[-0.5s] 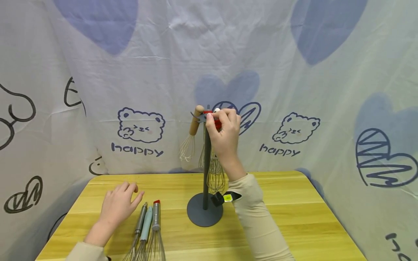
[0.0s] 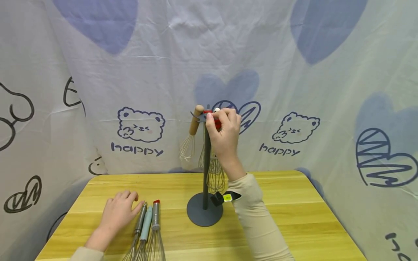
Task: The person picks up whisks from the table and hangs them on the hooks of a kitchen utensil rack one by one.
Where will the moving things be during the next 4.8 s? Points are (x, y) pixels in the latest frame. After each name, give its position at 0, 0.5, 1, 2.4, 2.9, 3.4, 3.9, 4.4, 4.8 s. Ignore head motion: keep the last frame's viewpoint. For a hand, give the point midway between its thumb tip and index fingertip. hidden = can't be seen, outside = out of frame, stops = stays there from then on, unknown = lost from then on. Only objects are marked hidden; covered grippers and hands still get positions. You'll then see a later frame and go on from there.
steel whisk with hanging loop: (137, 237) (137, 237) (136, 237) (134, 236) (133, 231) (132, 225) (133, 218) (133, 212) (135, 205)
steel whisk with red tip: (156, 231) (156, 231) (156, 231) (156, 231) (156, 231) (163, 230) (167, 230) stops
left hand: (143, 198) (143, 208) (142, 214) (141, 216) (140, 211) (139, 204) (140, 197) (139, 190) (140, 184)

